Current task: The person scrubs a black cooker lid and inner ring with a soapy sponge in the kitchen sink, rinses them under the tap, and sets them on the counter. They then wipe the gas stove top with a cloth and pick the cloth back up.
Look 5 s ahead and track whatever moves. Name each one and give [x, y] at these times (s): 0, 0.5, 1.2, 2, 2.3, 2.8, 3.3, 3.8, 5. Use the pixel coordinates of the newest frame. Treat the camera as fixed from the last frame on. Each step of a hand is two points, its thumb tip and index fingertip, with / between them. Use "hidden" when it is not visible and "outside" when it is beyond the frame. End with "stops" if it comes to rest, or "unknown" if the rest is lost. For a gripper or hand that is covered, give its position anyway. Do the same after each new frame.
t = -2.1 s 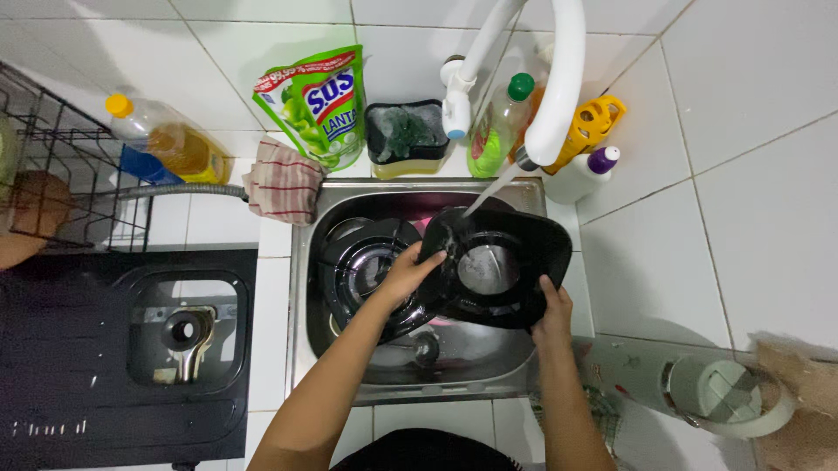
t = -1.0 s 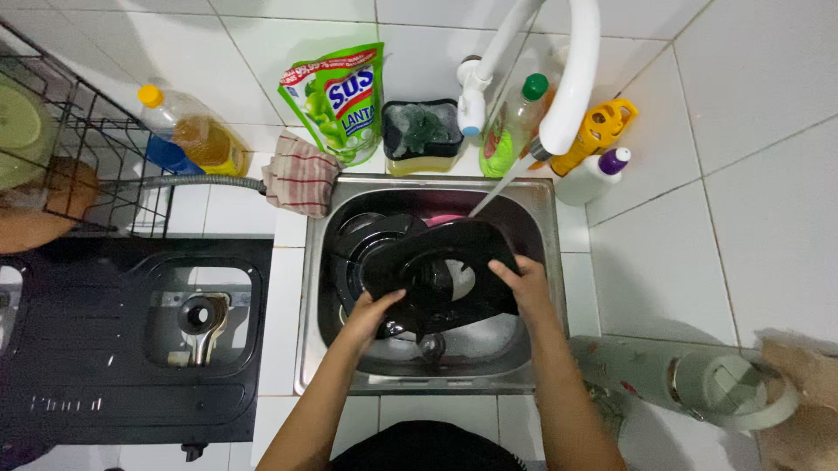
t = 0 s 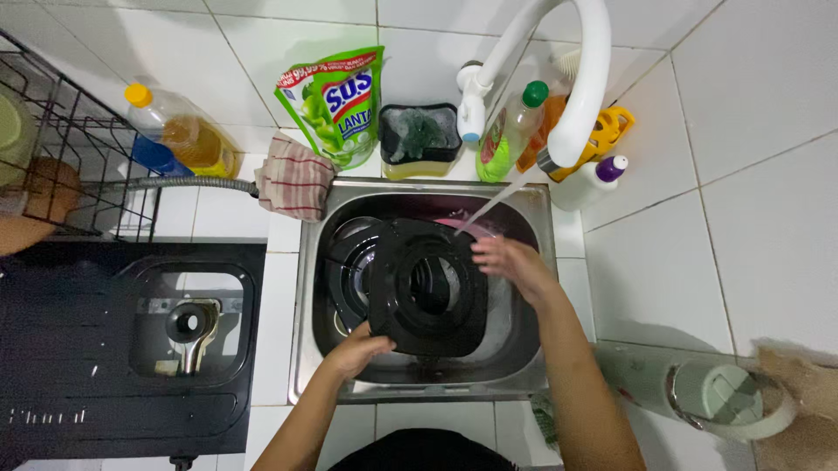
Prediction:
black square burner pan support: [428, 287] [431, 280] [425, 279] [443, 279] [429, 281] [485, 316] [509, 316] [487, 325] [329, 340]
left hand: [391, 342]/[399, 325] [392, 340]/[400, 320] [390, 337]/[396, 325] [401, 336]/[408, 319] [405, 344]/[413, 308] [456, 421]/[467, 360] [344, 352]/[343, 324] [341, 371]/[340, 346] [273, 365]/[255, 374]
right hand: [499, 240]/[480, 242] [431, 201]/[431, 219] [456, 224]/[470, 234] [433, 243]/[425, 254] [462, 267]/[450, 264] [497, 315]/[483, 319] [522, 332]/[510, 335] [504, 345]/[497, 347] [375, 329]/[372, 333]

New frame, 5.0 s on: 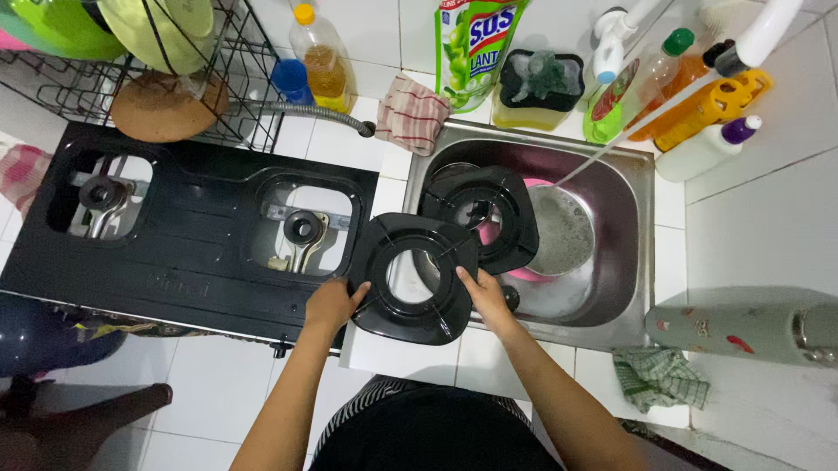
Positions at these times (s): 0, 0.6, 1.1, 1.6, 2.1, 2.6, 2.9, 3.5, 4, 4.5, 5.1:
black square burner pan support: [479, 220] [475, 223] [497, 226] [564, 224] [549, 206] [505, 194] [503, 187] [501, 180] [495, 178] [493, 181] [536, 200]
small steel pot: [555, 230] [555, 230] [555, 230] [555, 230] [555, 230] [541, 242] [556, 232] [578, 232] [602, 221] [586, 215] [711, 160]
left hand: [369, 285]/[348, 293] [366, 278]/[339, 254] [468, 288]/[464, 263] [535, 301]/[536, 258] [497, 219]/[497, 233] [449, 213]/[457, 216] [443, 208]/[451, 208] [438, 201]/[449, 203] [427, 202]/[443, 201] [428, 204]/[443, 202] [482, 201]/[491, 211]
right hand: [460, 271]/[453, 276] [501, 262]/[497, 270] [525, 255]/[526, 252] [601, 245]/[599, 239] [618, 220]/[610, 219] [521, 273]/[507, 271] [540, 267]/[527, 266] [547, 275]/[541, 276] [545, 277]/[524, 272] [550, 264]/[541, 267] [581, 187]/[591, 178]

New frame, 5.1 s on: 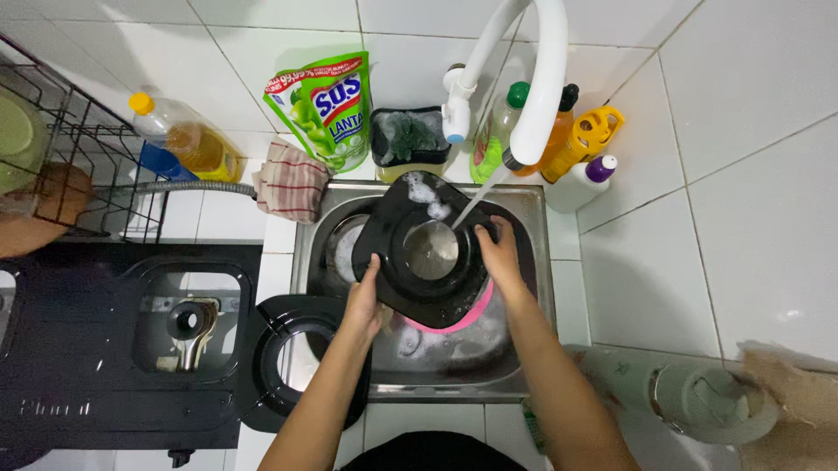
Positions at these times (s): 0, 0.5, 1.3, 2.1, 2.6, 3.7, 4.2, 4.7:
black square burner pan support: [427, 249] [438, 267] [438, 273] [476, 249] [470, 248] [494, 246] [478, 243] [461, 258]
left hand: [374, 256]/[391, 262] [390, 253]/[397, 269] [406, 251]/[401, 276] [504, 202]/[489, 183] [498, 214]/[477, 207] [500, 224]/[508, 193] [457, 213]/[433, 218] [493, 224]/[468, 215]
right hand: [479, 224]/[492, 212] [495, 239]/[500, 252] [494, 254]/[487, 272] [483, 280]/[451, 281] [487, 284]/[437, 282] [535, 270]/[490, 259] [518, 264]/[475, 254] [520, 250]/[505, 250]

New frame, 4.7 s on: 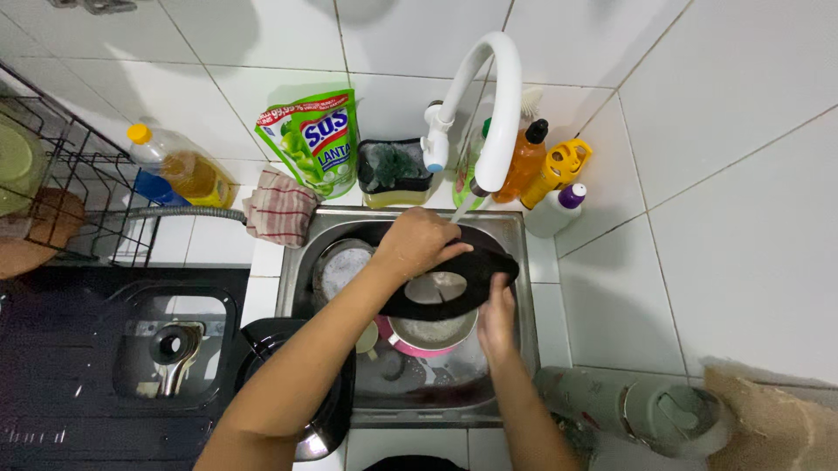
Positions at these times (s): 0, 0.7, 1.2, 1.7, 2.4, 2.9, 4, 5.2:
black square burner pan support: [443, 284] [470, 265] [484, 272] [451, 274] [442, 303] [401, 296] [454, 288] [361, 293]
left hand: [470, 251]/[447, 242] [432, 283]/[413, 262] [432, 298]/[420, 309] [416, 334]/[425, 303] [376, 304]/[368, 281] [357, 313]/[355, 306] [442, 264]/[435, 254] [324, 313]/[326, 303]
right hand: [501, 276]/[487, 277] [511, 293]/[477, 282] [507, 293]/[470, 284] [496, 282]/[454, 281] [501, 304]/[471, 290] [450, 270]/[446, 271] [378, 267]/[393, 278] [457, 247]/[445, 254]

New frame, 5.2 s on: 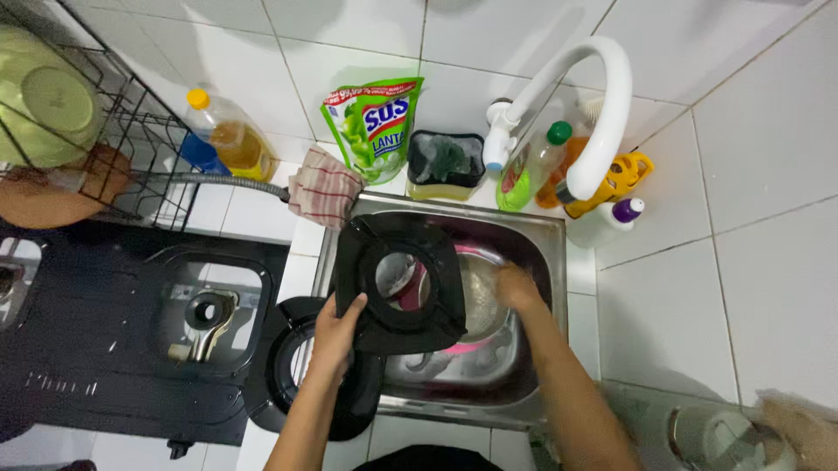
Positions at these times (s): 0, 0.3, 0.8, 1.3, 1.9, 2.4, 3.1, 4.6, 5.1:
black square burner pan support: [399, 283] [396, 294] [420, 289] [462, 305] [412, 296] [461, 324] [399, 306] [328, 372] [327, 368]
green checked cloth: [543, 449] [543, 449] [543, 449] [543, 449] [543, 449] [543, 449] [543, 449] [543, 449] outside
left hand: [362, 298]/[363, 288] [357, 310]/[359, 300] [397, 319]/[389, 297] [415, 373]/[424, 342] [372, 344]/[377, 342] [402, 362]/[390, 345] [373, 408]/[353, 398] [291, 380]/[288, 341] [423, 435]/[431, 401]
right hand: [498, 248]/[483, 255] [529, 257]/[517, 250] [483, 289]/[461, 291] [501, 271]/[486, 250] [487, 309]/[492, 288] [523, 324]/[525, 312] [462, 324]/[477, 303] [439, 384]/[453, 369] [535, 433]/[553, 434]

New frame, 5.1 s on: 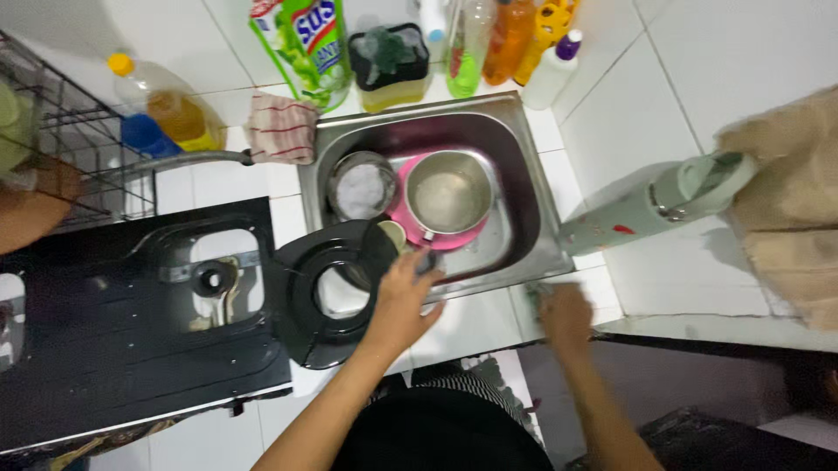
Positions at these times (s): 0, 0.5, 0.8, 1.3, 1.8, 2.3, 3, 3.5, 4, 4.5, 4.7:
green checked cloth: [547, 301] [522, 295] [552, 309] [458, 333] [215, 344] [258, 321] [141, 240] [147, 251] [168, 271] [39, 371] outside
left hand: [443, 306]/[441, 274] [490, 295]/[489, 292] [474, 285]/[495, 300] [406, 343]/[380, 321] [168, 447]/[145, 427] [89, 467]/[85, 443] [21, 383]/[22, 364] [2, 375]/[8, 354] outside outside outside
right hand: [541, 295]/[556, 292] [568, 270]/[563, 266] [576, 274]/[546, 277] [472, 304]/[438, 302] [221, 349]/[217, 299] [241, 343]/[258, 298] [125, 265]/[128, 224] [129, 278]/[139, 238] [145, 298]/[158, 262] [25, 413]/[21, 375] outside

